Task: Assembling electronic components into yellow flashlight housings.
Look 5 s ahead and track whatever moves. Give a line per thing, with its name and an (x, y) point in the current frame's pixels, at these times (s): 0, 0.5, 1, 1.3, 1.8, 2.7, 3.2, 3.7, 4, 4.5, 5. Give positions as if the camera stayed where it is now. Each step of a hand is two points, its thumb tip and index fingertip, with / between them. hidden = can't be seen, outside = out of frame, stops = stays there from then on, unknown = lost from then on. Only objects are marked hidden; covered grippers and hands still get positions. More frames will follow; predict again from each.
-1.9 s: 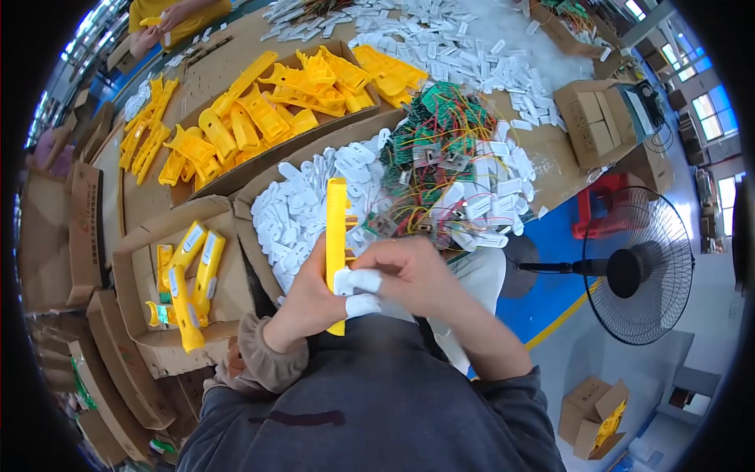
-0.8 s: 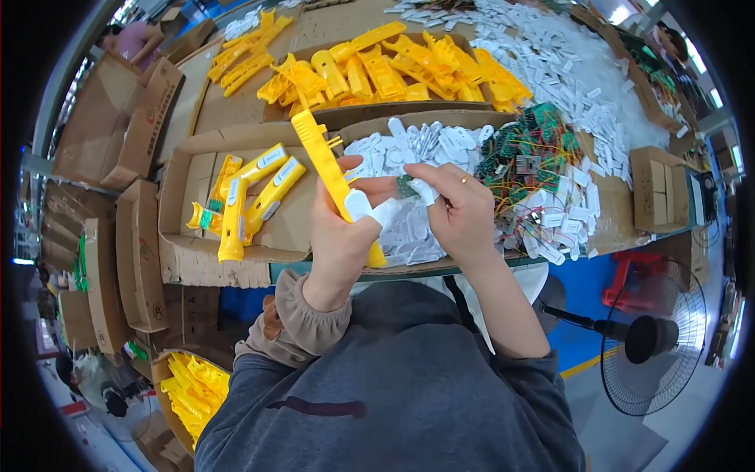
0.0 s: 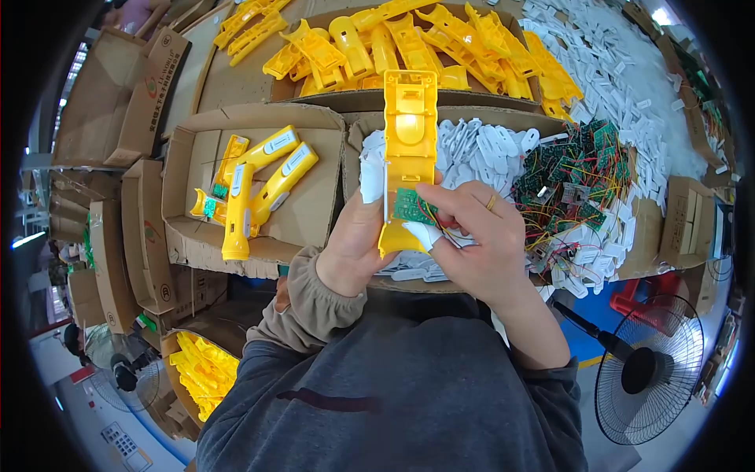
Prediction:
yellow flashlight housing: (408, 159) (413, 177) (417, 164) (450, 177) (426, 169) (411, 158) (432, 169) (413, 155) (409, 156) (418, 160) (451, 175)
white plastic switch piece: (386, 195) (397, 199) (408, 203) (415, 206) (394, 202) (379, 202) (397, 214) (384, 190) (378, 199) (387, 204) (406, 220)
green circuit board with wires: (414, 206) (418, 232) (411, 213) (424, 221) (416, 218) (406, 220) (411, 226) (410, 208) (407, 219) (412, 225) (410, 213)
left hand: (374, 162)/(421, 155) (390, 197)/(419, 176) (405, 218)/(425, 169) (416, 230)/(425, 175) (408, 226)/(424, 168) (399, 228)/(402, 159) (409, 229)/(409, 171) (407, 210)/(409, 164) (402, 220)/(405, 155) (407, 230)/(404, 153) (414, 232)/(416, 180)
right hand: (438, 228)/(424, 190) (451, 241)/(422, 218) (443, 221)/(447, 174) (431, 224)/(423, 201) (417, 230)/(412, 198) (406, 235)/(409, 190) (422, 223)/(417, 188) (419, 220)/(414, 178) (425, 237)/(427, 177) (429, 238)/(430, 187) (426, 226)/(423, 187)

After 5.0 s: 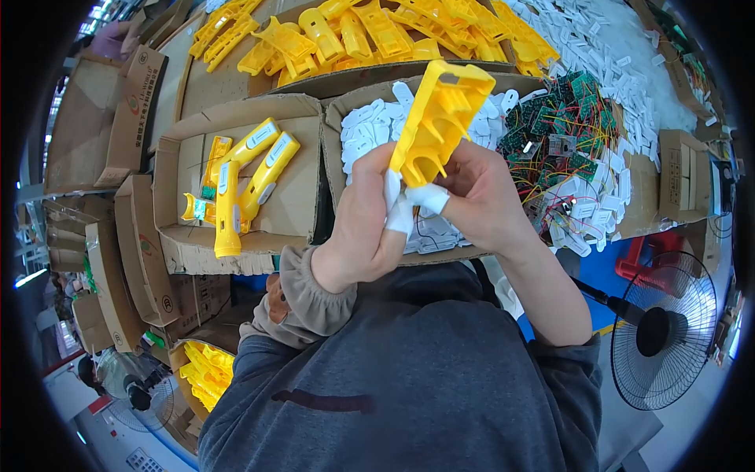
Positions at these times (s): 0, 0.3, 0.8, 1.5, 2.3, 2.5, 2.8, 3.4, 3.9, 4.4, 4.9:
yellow flashlight housing: (431, 136) (410, 123) (345, 104) (383, 106) (366, 98) (367, 101) (385, 106) (368, 96) (390, 100) (410, 101) (342, 93)
white plastic switch piece: (390, 186) (380, 161) (338, 165) (360, 164) (350, 150) (348, 153) (362, 147) (353, 166) (369, 159) (382, 151) (389, 156)
green circuit board with wires: (394, 179) (393, 175) (377, 168) (398, 188) (390, 168) (386, 175) (395, 169) (391, 173) (404, 172) (399, 160) (343, 129)
left hand: (400, 199)/(395, 144) (395, 178)/(389, 132) (371, 173)/(339, 114) (387, 192)/(385, 113) (381, 172)/(372, 105) (377, 179)/(362, 107) (381, 166)/(383, 109) (382, 178)/(362, 110) (391, 181)/(389, 120) (398, 173)/(394, 122) (293, 111)/(345, 81)
right hand: (411, 189)/(403, 151) (398, 166)/(390, 138) (403, 192)/(408, 161) (443, 205)/(430, 190) (433, 176)/(428, 165) (435, 189)/(434, 183) (443, 181)/(442, 181) (421, 196)/(425, 173) (422, 185)/(426, 147) (410, 154)/(402, 126) (446, 270)/(434, 228)

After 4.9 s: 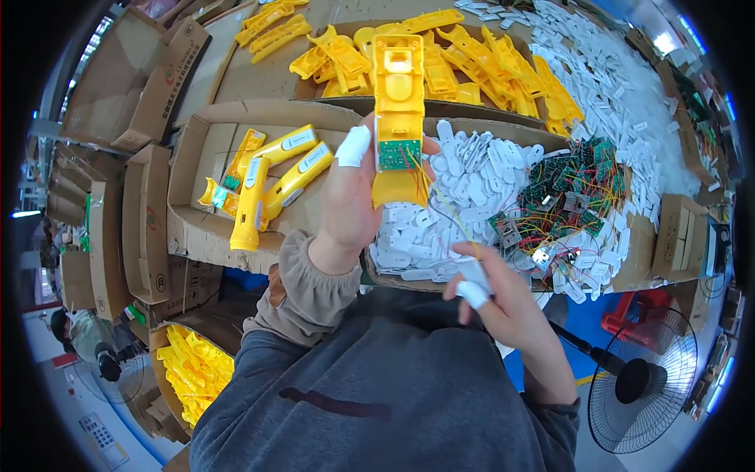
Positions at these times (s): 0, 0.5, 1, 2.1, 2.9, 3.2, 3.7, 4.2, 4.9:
yellow flashlight housing: (399, 120) (461, 155) (472, 179) (485, 201) (468, 177) (451, 167) (283, 185) stops
white plastic switch piece: (431, 187) (433, 192) (444, 213) (446, 221) (434, 208) (419, 201) (351, 196) (293, 193) (293, 193)
green circuit board with wires: (399, 155) (444, 209) hidden (455, 245) (450, 229) (432, 217) hidden hidden hidden
yellow flashlight housing: (341, 54) (341, 54) (341, 54) (341, 54) (341, 54) (341, 54) (341, 54) (326, 40) (446, 200)
left hand: (358, 126)/(408, 111) (450, 219)/(446, 158) (445, 234)/(456, 176) (435, 201)/(472, 204) (440, 232)/(455, 181) (421, 223)/(433, 179) (291, 137)/(287, 100) (335, 61)/(332, 21) (432, 184)/(466, 197)
right hand: (462, 298)/(456, 259) (538, 163)/(539, 138) (510, 156)/(514, 120) (460, 267)/(448, 228) (454, 234)/(441, 210) (433, 213)/(424, 196) (438, 264)/(436, 230) (494, 208)/(483, 189) (468, 236)/(467, 226)

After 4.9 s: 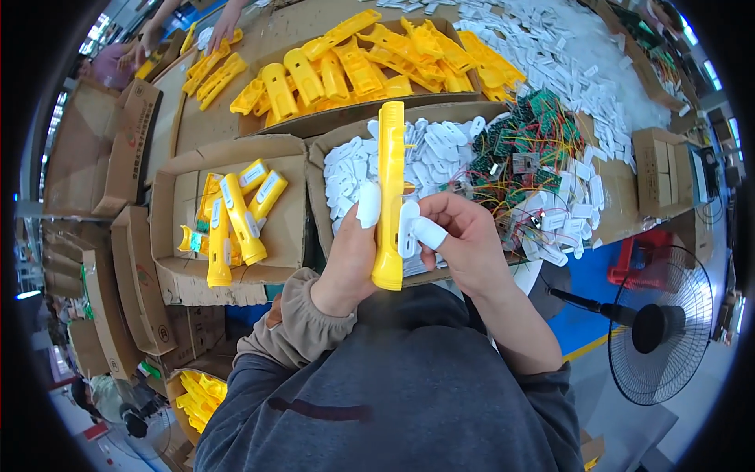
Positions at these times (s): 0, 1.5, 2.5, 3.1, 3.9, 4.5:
yellow flashlight housing: (390, 196) (314, 183) (362, 173) (369, 171) (409, 167) (319, 135)
white plastic switch piece: (408, 229) (342, 211) hidden hidden (380, 199) (294, 158)
green circuit board with wires: hidden (392, 208) (375, 211) (380, 216) (350, 191) (326, 172)
left hand: (365, 184)/(409, 188) (380, 218)/(341, 177) (323, 182)/(377, 166) (356, 214)/(385, 174) (381, 216)/(384, 182) (312, 174)/(333, 140)
right hand: (413, 225)/(410, 217) (406, 222)/(383, 194) (401, 223)/(387, 198) (414, 222)/(390, 201) (389, 208)/(383, 182) (424, 266)/(417, 226)

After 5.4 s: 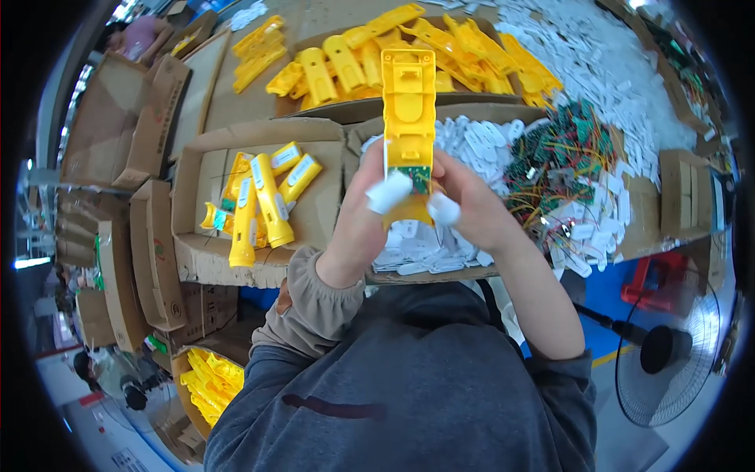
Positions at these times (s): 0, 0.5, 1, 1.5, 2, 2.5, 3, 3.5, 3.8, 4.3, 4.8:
yellow flashlight housing: (409, 135) (394, 145) (436, 166) (397, 203) (353, 186) (294, 141) stops
white plastic switch piece: (386, 159) (374, 171) (425, 211) (366, 243) (319, 191) (282, 150) stops
green circuit board with wires: (412, 179) (398, 208) (386, 233) (375, 255) (349, 217) hidden hidden hidden hidden hidden hidden
yellow flashlight housing: (316, 74) (316, 74) (316, 74) (316, 74) (316, 74) (316, 74) (283, 30) (404, 165) (429, 194) (412, 210) (341, 176)
white plastic switch piece: hidden hidden hidden hidden hidden hidden hidden hidden (456, 227) (422, 249) (373, 216)
left hand: (396, 165)/(414, 143) (393, 173)/(409, 159) (425, 235)/(418, 188) (397, 264)/(398, 230) (310, 176)/(371, 194) (291, 89)/(297, 69) (293, 66)/(280, 38) (430, 198)/(408, 152) (421, 175)/(450, 175) (454, 275)/(435, 205) (422, 219)/(385, 159)
right hand: (413, 197)/(404, 169) (550, 156)/(549, 138) (472, 155)/(460, 128) (432, 150)/(400, 150) (447, 152)/(419, 154) (438, 249)/(428, 232) (468, 180)/(458, 163) (459, 215)/(452, 201) (463, 216)/(457, 213) (480, 227)/(480, 217) (520, 152)/(507, 135)

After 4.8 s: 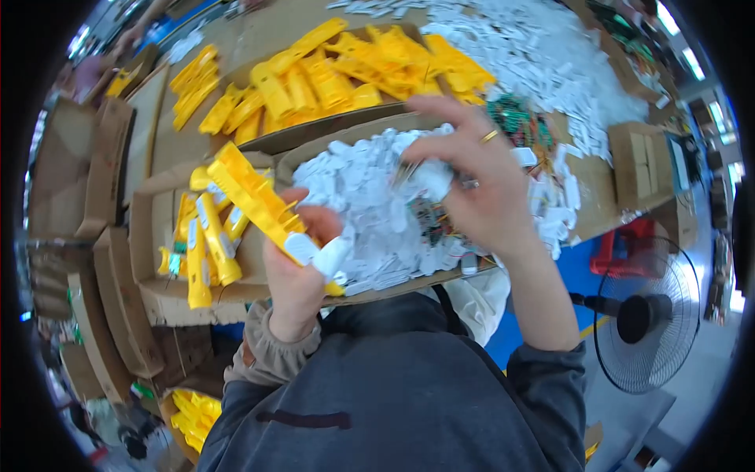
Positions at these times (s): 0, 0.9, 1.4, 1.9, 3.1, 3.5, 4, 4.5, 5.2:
yellow flashlight housing: (269, 212) (281, 207) (327, 196) (348, 182) (296, 162) (351, 180) (368, 200) (340, 200) (246, 228)
white plastic switch piece: (302, 248) (298, 221) (312, 217) (327, 212) (278, 198) (335, 227) hidden hidden hidden
green circuit board with wires: (407, 175) (350, 223) (331, 237) (344, 228) (300, 205) (326, 225) (353, 245) (332, 237) hidden
left hand: (349, 244)/(307, 189) (325, 226)/(301, 194) (299, 212)/(338, 192) (337, 232)/(342, 187) (246, 176)/(303, 161) (336, 221)/(333, 184) (329, 217)/(355, 217) (313, 220)/(339, 215) (269, 87)/(281, 70)
right hand: (440, 163)/(421, 148) (373, 235)/(348, 207) (366, 244)/(335, 221) (374, 233)/(359, 199) (436, 130)/(420, 110) (391, 138)/(382, 130) (389, 141)/(360, 144) (331, 258)/(324, 231) (390, 259)/(380, 242)

